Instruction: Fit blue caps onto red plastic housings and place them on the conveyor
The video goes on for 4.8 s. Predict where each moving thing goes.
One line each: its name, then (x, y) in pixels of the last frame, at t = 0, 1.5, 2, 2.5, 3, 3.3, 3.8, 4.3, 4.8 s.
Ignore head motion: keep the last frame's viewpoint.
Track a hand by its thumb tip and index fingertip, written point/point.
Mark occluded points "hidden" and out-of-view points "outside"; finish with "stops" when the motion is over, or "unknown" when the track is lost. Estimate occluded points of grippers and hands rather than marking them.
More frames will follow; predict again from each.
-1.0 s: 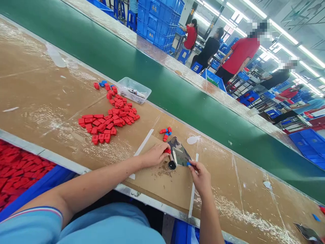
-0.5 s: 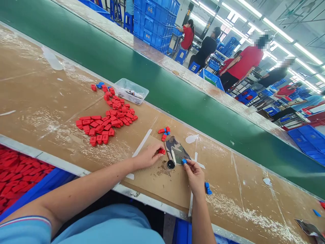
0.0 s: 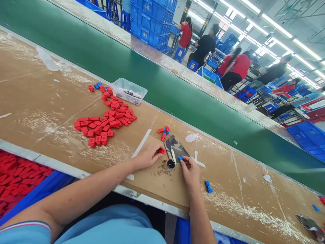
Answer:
red plastic housing: (162, 151) (157, 172) (156, 174) stops
blue plastic cap: (208, 184) (186, 177) (181, 172) (175, 166) (174, 165) (176, 168) (176, 166) (175, 166) (168, 174)
left hand: (161, 153)/(162, 154) (157, 177)/(157, 174) stops
right hand: (181, 159)/(181, 157) (186, 179)/(186, 173) (181, 173)/(179, 168) (176, 168)/(173, 163) (176, 168)/(173, 162) (175, 173)/(176, 166) (178, 169)/(175, 163) (177, 169)/(174, 164) (169, 178)/(169, 172)

